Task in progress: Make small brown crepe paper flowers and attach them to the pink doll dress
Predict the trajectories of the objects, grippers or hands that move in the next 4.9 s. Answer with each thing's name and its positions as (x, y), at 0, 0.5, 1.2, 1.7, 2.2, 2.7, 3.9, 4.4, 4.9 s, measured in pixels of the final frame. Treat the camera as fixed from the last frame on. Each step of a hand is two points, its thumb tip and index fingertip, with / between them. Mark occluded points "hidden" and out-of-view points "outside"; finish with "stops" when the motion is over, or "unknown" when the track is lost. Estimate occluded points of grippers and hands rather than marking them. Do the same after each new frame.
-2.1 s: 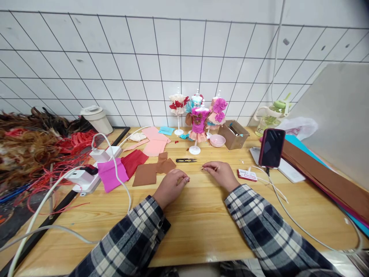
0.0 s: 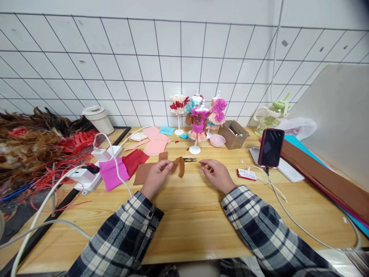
brown crepe paper strip: (179, 165) (190, 183) (186, 169) (184, 169) (184, 169) (185, 168) (188, 169) stops
left hand: (174, 165)/(175, 167) (178, 172)/(181, 167) (190, 186)/(190, 185) (191, 189)/(190, 189) (190, 189)/(188, 188) (192, 189)/(188, 187) (189, 184)/(189, 187) stops
right hand: (203, 168)/(200, 163) (196, 181)/(191, 170) (194, 185)/(189, 182) (194, 184)/(192, 184) (194, 184)/(192, 181) (193, 184)/(193, 185) stops

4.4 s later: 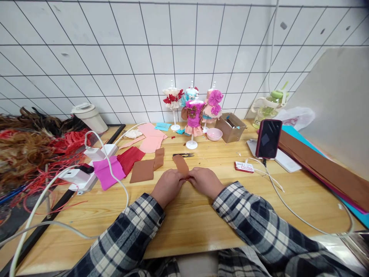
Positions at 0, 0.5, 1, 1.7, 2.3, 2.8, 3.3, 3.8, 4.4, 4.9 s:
brown crepe paper strip: (182, 166) (182, 167) (182, 168) (184, 168) (186, 168) (184, 169) (184, 170) (183, 170) (185, 172) (185, 173)

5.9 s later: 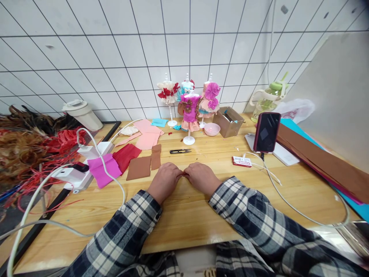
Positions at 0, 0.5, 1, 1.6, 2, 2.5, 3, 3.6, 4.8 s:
brown crepe paper strip: (183, 173) (183, 172) (183, 174) (183, 173) (183, 170) (182, 172) (182, 174) (181, 166) (182, 163)
left hand: (183, 175)/(183, 177) (183, 175)/(182, 177) (183, 175)/(183, 178) (183, 174)/(184, 176) (174, 171)/(176, 168) (182, 173)/(184, 173) (178, 174)/(182, 176) (178, 169)/(178, 170) (179, 167)/(180, 167)
right hand: (186, 174)/(187, 177) (185, 174)/(185, 172) (185, 175)/(187, 173) (185, 176)/(187, 176) (186, 172)/(188, 173) (184, 173)/(186, 173) (184, 174)/(185, 172) (200, 152)/(200, 153) (180, 165)/(181, 169)

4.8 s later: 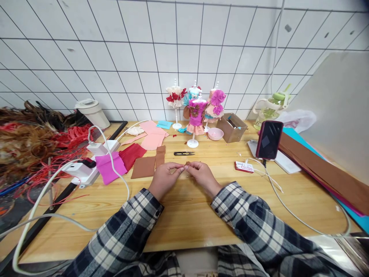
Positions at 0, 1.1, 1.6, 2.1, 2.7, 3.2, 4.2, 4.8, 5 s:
brown crepe paper strip: (186, 165) (190, 176) (189, 180) (182, 162) (188, 183) (186, 165) (188, 171) (187, 174) (187, 177)
left hand: (184, 169)/(184, 168) (187, 175)/(189, 177) (186, 180)/(186, 183) (181, 164)/(181, 167) (186, 181)/(187, 185) (183, 168)/(182, 170) (186, 171)/(187, 178) (187, 174)/(187, 184) (188, 176)/(185, 186)
right hand: (185, 166)/(185, 170) (191, 177)/(191, 178) (192, 174)/(192, 175) (186, 173)/(185, 174) (190, 176)/(191, 178) (186, 171)/(187, 172) (187, 173)/(189, 171) (188, 174)/(189, 174) (187, 178)/(186, 169)

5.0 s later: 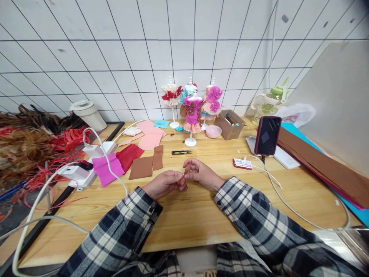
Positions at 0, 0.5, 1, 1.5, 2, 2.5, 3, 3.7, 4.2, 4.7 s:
brown crepe paper strip: (184, 176) (184, 169) (185, 168) (183, 173) (180, 175) (182, 173) (183, 175) (171, 161) (175, 164) (178, 166)
black thread snips: (182, 152) (182, 152) (182, 152) (182, 152) (182, 152) (182, 152) (182, 152) (189, 150) (191, 164) (183, 170)
left hand: (184, 176)/(182, 186) (185, 170)/(184, 174) (186, 172)/(184, 170) (185, 175)/(186, 175) (187, 177)/(187, 177) (185, 175)/(184, 176) (185, 175)/(187, 179) (172, 163)/(172, 167) (175, 165)/(174, 168) (178, 165)/(178, 170)
right hand: (184, 178)/(183, 169) (185, 171)/(184, 165) (185, 168)/(185, 168) (187, 171)/(187, 172) (185, 173)/(187, 174) (185, 174)/(182, 172) (183, 175)/(182, 173) (185, 158)/(188, 156) (190, 168)/(186, 162) (184, 170)/(183, 176)

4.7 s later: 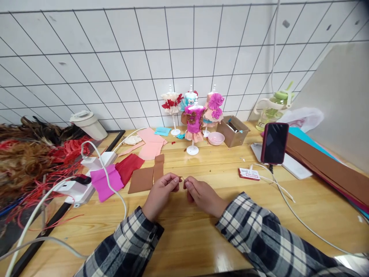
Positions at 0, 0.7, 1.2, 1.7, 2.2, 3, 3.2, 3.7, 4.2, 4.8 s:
black thread snips: (185, 183) (183, 185) (184, 184) (184, 183) (184, 183) (183, 184) (183, 183) (194, 178) (194, 185) (195, 178)
left hand: (180, 178)/(180, 183) (181, 181)/(179, 189) (180, 180)/(180, 187) (181, 181)/(181, 185) (182, 181)/(181, 187) (181, 181)/(181, 188) (181, 181)/(181, 187) (184, 182)/(185, 195) (182, 181)/(188, 182) (188, 188)/(189, 189)
right hand: (186, 183)/(186, 190) (184, 186)/(184, 192) (185, 185)/(185, 190) (185, 185)/(184, 190) (184, 185)/(184, 189) (183, 185)/(181, 191) (183, 184)/(182, 191) (185, 184)/(185, 182) stops

